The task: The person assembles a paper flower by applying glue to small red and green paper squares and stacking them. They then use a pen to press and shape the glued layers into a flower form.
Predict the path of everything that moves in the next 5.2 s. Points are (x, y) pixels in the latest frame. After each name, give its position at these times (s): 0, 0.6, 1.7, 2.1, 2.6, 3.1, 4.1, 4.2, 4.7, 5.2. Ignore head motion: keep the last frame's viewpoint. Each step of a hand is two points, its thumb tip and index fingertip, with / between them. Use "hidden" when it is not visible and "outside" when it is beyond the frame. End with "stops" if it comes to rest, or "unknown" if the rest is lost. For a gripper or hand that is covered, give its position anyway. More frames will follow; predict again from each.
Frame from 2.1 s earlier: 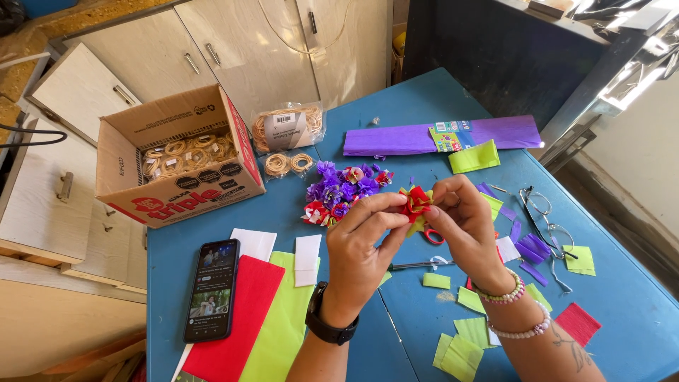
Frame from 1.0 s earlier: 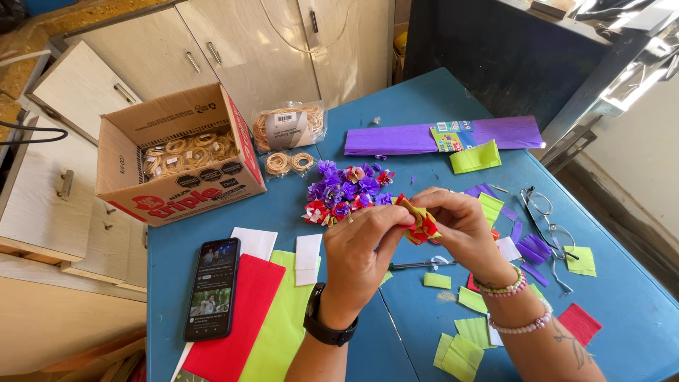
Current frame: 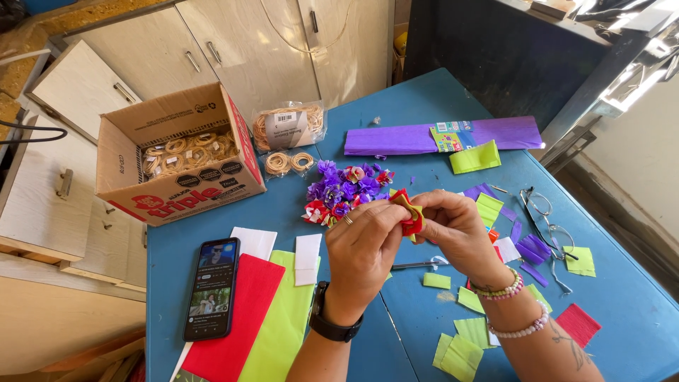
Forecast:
red and green paper flower: (408, 213) (418, 218) (431, 228) (427, 240) (428, 235) (428, 194) (409, 210) (419, 206) (424, 204) (426, 210)
left hand: (408, 214)/(414, 210) (416, 219)/(421, 215) (402, 225)/(403, 226) (419, 242)/(421, 241) (426, 248)/(417, 235) (409, 204)/(410, 199) (408, 215)/(401, 218) (410, 210)/(405, 212) (418, 207)/(409, 197) (423, 212)/(415, 204)
right hand: (413, 225)/(411, 209) (413, 221)/(418, 212) (439, 228)/(435, 220) (428, 235)/(417, 236) (432, 234)/(427, 233) (433, 192)/(431, 188) (412, 209)/(415, 206) (421, 203)/(422, 202) (426, 202)/(424, 192) (429, 207)/(425, 199)

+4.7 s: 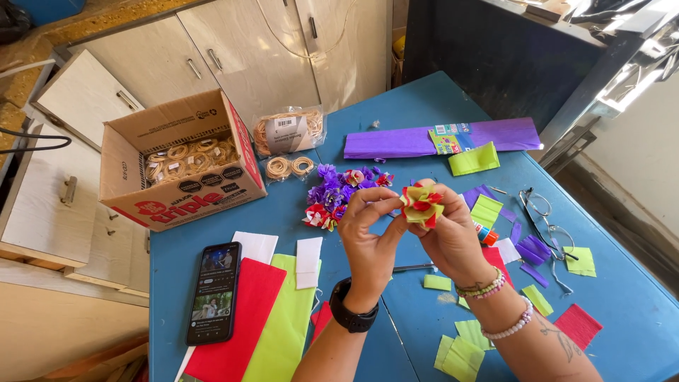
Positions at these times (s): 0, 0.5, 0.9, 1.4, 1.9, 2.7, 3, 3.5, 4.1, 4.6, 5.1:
red and green paper flower: (421, 206) (423, 212) (422, 211) (426, 221) (424, 213) (421, 214) (414, 216) (420, 216) (425, 198) (419, 202) (434, 229)
left hand: (415, 209)/(406, 199) (420, 214)/(412, 207) (419, 221)/(410, 206) (416, 225)/(412, 214) (419, 215)/(413, 208) (422, 220)/(414, 202) (410, 221)/(407, 205) (417, 221)/(411, 211) (416, 221)/(393, 199) (421, 214)/(389, 190) (428, 238)/(409, 206)
right hand: (424, 204)/(421, 194) (427, 209)/(422, 201) (422, 212)/(419, 203) (430, 221)/(428, 212) (429, 221)/(437, 207) (420, 217)/(427, 211) (416, 225)/(413, 205) (423, 220)/(421, 210) (428, 208)/(421, 192) (421, 210)/(414, 195) (433, 234)/(421, 226)

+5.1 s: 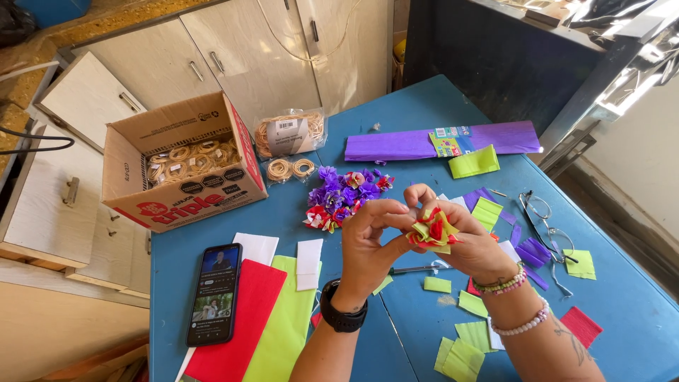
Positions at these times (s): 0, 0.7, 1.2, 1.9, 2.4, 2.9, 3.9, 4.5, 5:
red and green paper flower: (433, 230) (478, 278) outside (417, 214) (407, 218) (420, 208) (404, 219) (405, 233) (401, 249)
left hand: (427, 239)/(409, 207) (445, 256)/(443, 236) (470, 299)/(479, 281) (426, 234)/(413, 188) (405, 225)/(396, 182) (421, 220)/(421, 209) (396, 216)/(403, 202) (403, 232)/(405, 226) (396, 243)/(403, 241)
right hand: (432, 235)/(420, 227) (430, 250)/(421, 256) (494, 166)/(496, 170) (465, 203)/(468, 190) (423, 215)/(412, 195) (427, 204)/(425, 198) (417, 218)/(413, 208) (410, 236)/(398, 219) (404, 253)/(394, 234)

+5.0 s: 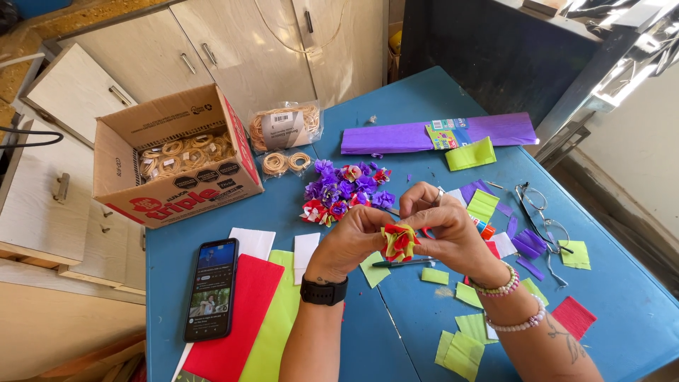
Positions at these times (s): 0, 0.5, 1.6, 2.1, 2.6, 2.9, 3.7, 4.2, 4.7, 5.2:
red and green paper flower: (399, 242) (400, 242) (406, 236) (410, 242) (417, 250) (423, 247) (411, 221) (415, 213) (399, 217) (405, 214)
left hand: (393, 236)/(401, 234) (396, 234)/(401, 230) (399, 222)/(406, 216) (400, 220)/(403, 229) (413, 229)/(411, 246) (405, 225)/(406, 251) (398, 201)/(401, 211) (401, 209)/(409, 200) (386, 206)/(386, 189) (393, 203)/(389, 189)
right hand: (401, 246)/(391, 227) (401, 248)/(396, 236) (404, 234)/(405, 231) (412, 233)/(404, 238) (416, 240)/(409, 250) (423, 241)/(410, 249) (413, 215)/(404, 216) (415, 207)/(405, 212) (414, 213)/(409, 204) (415, 213)/(412, 213)

